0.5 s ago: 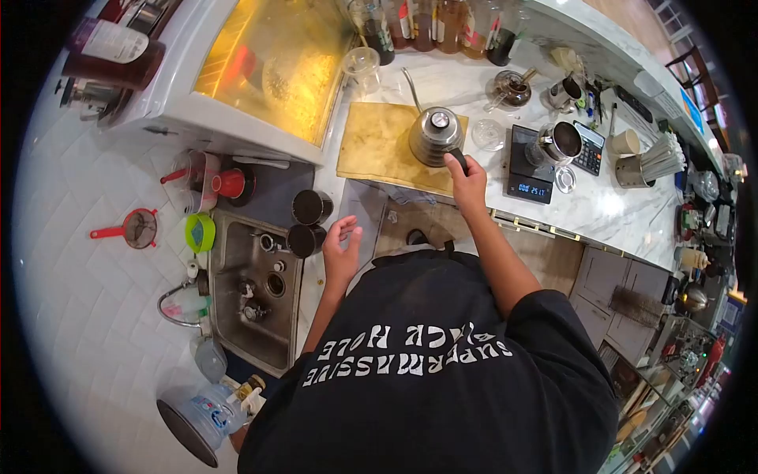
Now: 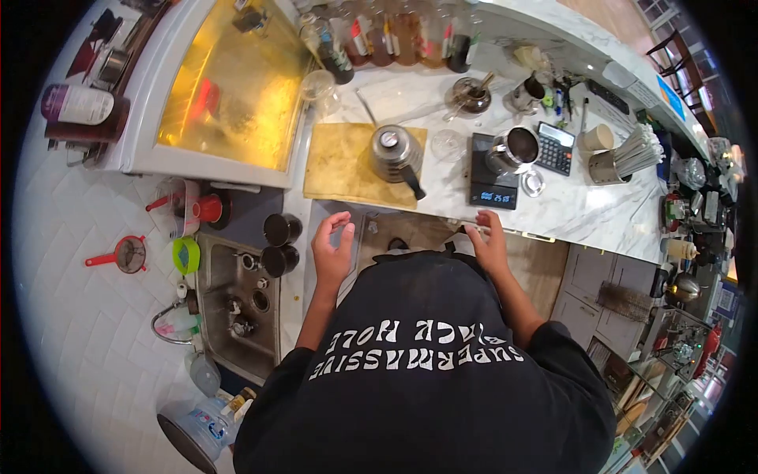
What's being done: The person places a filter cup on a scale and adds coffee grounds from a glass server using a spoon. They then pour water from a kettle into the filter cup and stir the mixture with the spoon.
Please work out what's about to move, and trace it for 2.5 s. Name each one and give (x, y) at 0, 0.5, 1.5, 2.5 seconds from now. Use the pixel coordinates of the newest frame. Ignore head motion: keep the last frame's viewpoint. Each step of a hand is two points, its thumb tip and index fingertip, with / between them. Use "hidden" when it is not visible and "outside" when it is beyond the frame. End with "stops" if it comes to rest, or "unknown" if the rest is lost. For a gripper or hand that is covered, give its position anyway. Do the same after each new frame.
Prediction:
small metal spoon: (532, 78) (532, 78) (545, 83) (547, 149)
left hand: (350, 223)/(347, 213) (479, 161)/(475, 143) (470, 158)/(459, 148) (496, 145)/(492, 140)
right hand: (467, 225)/(479, 211) (562, 141)/(566, 135) (549, 87)/(549, 84) (557, 158)/(562, 153)

